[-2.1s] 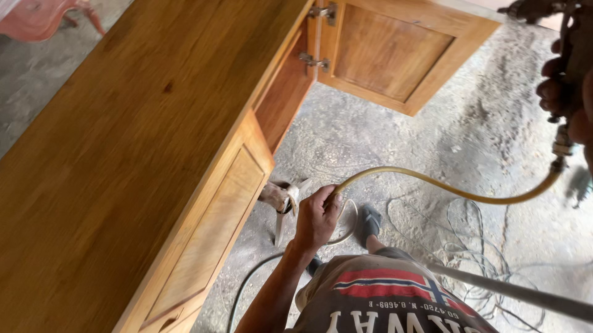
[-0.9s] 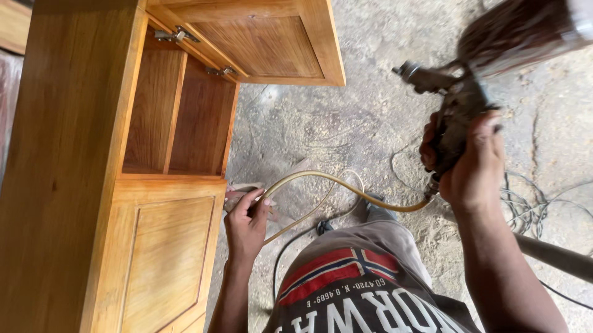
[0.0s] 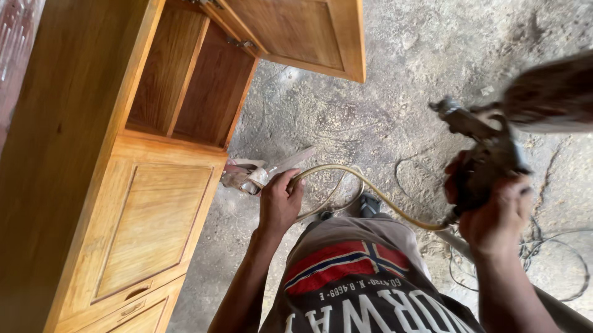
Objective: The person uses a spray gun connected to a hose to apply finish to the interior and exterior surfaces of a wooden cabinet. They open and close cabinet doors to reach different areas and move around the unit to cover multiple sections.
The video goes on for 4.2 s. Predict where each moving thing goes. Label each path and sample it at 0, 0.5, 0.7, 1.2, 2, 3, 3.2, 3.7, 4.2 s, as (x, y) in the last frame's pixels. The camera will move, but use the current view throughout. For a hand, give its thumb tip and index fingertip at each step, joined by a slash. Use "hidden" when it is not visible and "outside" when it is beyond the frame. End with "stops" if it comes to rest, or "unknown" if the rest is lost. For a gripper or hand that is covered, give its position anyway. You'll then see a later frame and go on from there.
metal spray gun with cup: (496, 143) (362, 177) (332, 180) (301, 136) (316, 78) (319, 118) (354, 139) (397, 167) (348, 165)
yellow air hose: (366, 181) (272, 225) (279, 203) (310, 211) (285, 161) (298, 188) (315, 201) (334, 216) (319, 201)
left hand: (301, 182)/(297, 171) (351, 223)/(367, 210) (326, 226)/(338, 212) (332, 202)/(323, 187) (278, 191)/(275, 195) (275, 200)/(274, 194) (289, 202)/(287, 194) (313, 213)/(311, 206) (299, 204)/(297, 202)
right hand: (524, 176)/(475, 158) (377, 217)/(372, 192) (352, 218)/(350, 195) (310, 178)/(298, 137) (302, 149)/(323, 95) (313, 146)/(329, 142) (343, 166)/(356, 163) (381, 188)/(388, 190) (343, 196)/(349, 174)

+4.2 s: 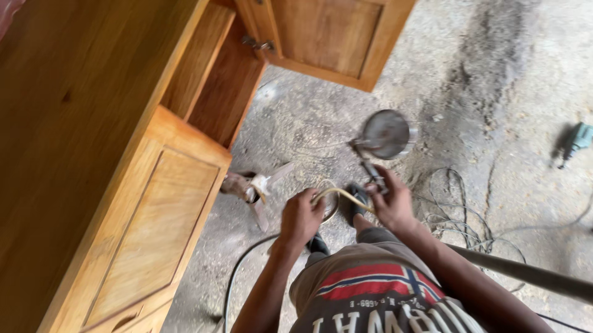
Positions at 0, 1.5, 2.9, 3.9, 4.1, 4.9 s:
metal spray gun with cup: (372, 155) (437, 162) (424, 102) (391, 87) (358, 103) (356, 12)
yellow air hose: (345, 193) (382, 190) (367, 157) (343, 146) (340, 162) (316, 135)
left hand: (325, 198)/(320, 197) (369, 208)/(363, 198) (350, 189)/(343, 177) (330, 181)/(323, 171) (335, 185)/(331, 183) (299, 177)/(294, 172)
right hand: (370, 185)/(372, 165) (427, 191)/(439, 167) (412, 147)/(421, 111) (383, 132)/(386, 100) (355, 132)/(372, 116) (362, 62)/(375, 51)

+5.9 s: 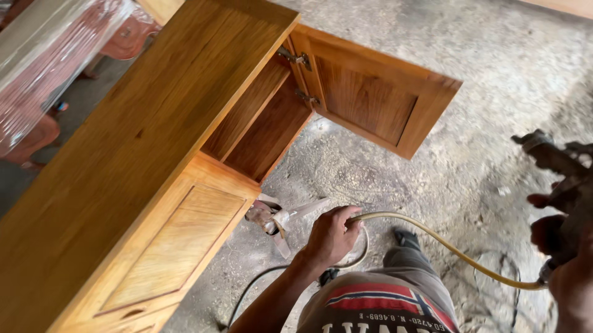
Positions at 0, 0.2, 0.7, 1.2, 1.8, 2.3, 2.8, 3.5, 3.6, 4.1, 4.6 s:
metal spray gun with cup: (574, 180) outside outside (553, 191) (549, 80) (520, 48) (489, 126) (329, 132) (334, 126) (310, 158) (348, 148)
yellow air hose: (426, 229) (474, 192) (525, 164) (488, 198) (485, 141) (498, 120) (463, 193) (371, 250) (370, 249) (344, 245) (325, 239)
left hand: (359, 223)/(358, 209) (402, 205)/(398, 194) (447, 201)/(441, 193) (476, 208)/(468, 203) (469, 166)/(465, 167) (468, 174)/(461, 174) (411, 245)/(401, 242) (338, 306)/(328, 301) (338, 303)/(328, 297) (316, 291)/(306, 286) (302, 282)/(283, 276)
right hand: (583, 234)/(547, 192) outside/(584, 165) outside (576, 216)/(569, 203) outside/(571, 92) (567, 61)/(521, 65) (550, 145)/(504, 145) (338, 139)/(344, 148) (346, 133)/(347, 138) (324, 167)/(326, 172) (337, 150)/(338, 162)

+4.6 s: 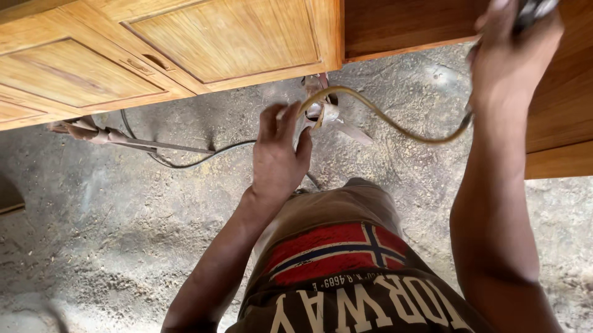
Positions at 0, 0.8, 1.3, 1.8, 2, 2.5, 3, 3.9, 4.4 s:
metal spray gun with cup: (530, 9) (456, 102) outside outside (536, 11) (494, 68) (448, 62) (460, 61) outside
yellow air hose: (372, 107) (327, 171) (400, 112) (383, 144) (385, 155) (390, 171) (390, 167) (378, 152) (400, 129)
left hand: (306, 129)/(295, 102) (462, 168)/(481, 146) (398, 164)/(421, 130) (331, 138)/(335, 133) (315, 148)/(312, 148) (328, 159)/(327, 155) (344, 159)/(342, 152) (329, 158)/(327, 149) (331, 140)/(329, 131)
right hand: outside/(485, 27) (441, 168)/(442, 148) (532, 11)/(497, 31) (526, 26)/(477, 42) (561, 31)/(497, 46) (490, 98)/(458, 107) (442, 91)/(430, 108) (443, 98)/(437, 106) (540, 19)/(528, 6)

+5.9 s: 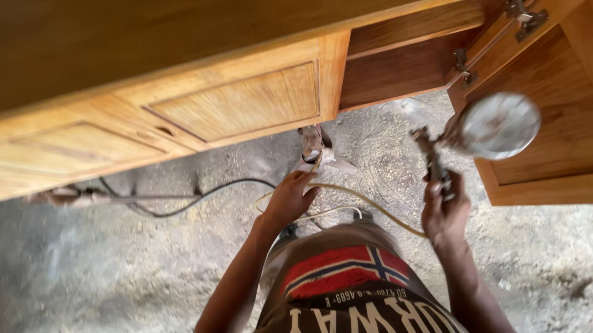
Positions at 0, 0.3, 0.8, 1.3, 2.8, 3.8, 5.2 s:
metal spray gun with cup: (449, 146) (406, 184) (499, 108) (458, 119) (390, 135) (367, 189) (426, 84)
yellow air hose: (363, 199) (330, 231) (353, 195) (361, 156) (347, 153) (283, 216) (342, 225)
wooden panel cabinet door: (243, 100) (243, 100) (243, 100) (243, 100) (243, 100) (254, 84) (264, 143)
left hand: (317, 190)/(315, 175) (311, 205)/(312, 188) (310, 189)/(312, 187) (310, 159)/(310, 150) (333, 148)/(333, 141) (195, 119)/(168, 112) (250, 230)/(237, 222)
right hand: (435, 182)/(435, 174) (391, 219)/(385, 201) (470, 136)/(467, 127) (438, 146)/(441, 143) (386, 153)/(386, 135) (352, 229)/(353, 205) (425, 125)/(426, 135)

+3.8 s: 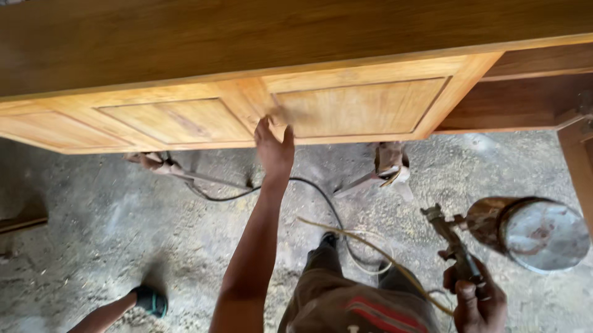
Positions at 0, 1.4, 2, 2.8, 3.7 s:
metal spray gun with cup: (482, 240) outside outside outside outside
yellow air hose: (371, 246) (483, 279) outside outside outside
wooden panel cabinet door: (359, 107) (385, 165) (519, 232) (533, 222) (540, 241)
left hand: (290, 128)/(267, 116) (323, 250)/(313, 239) outside/(476, 323) outside/(500, 329) outside
right hand: (465, 282)/(452, 253) outside outside outside outside

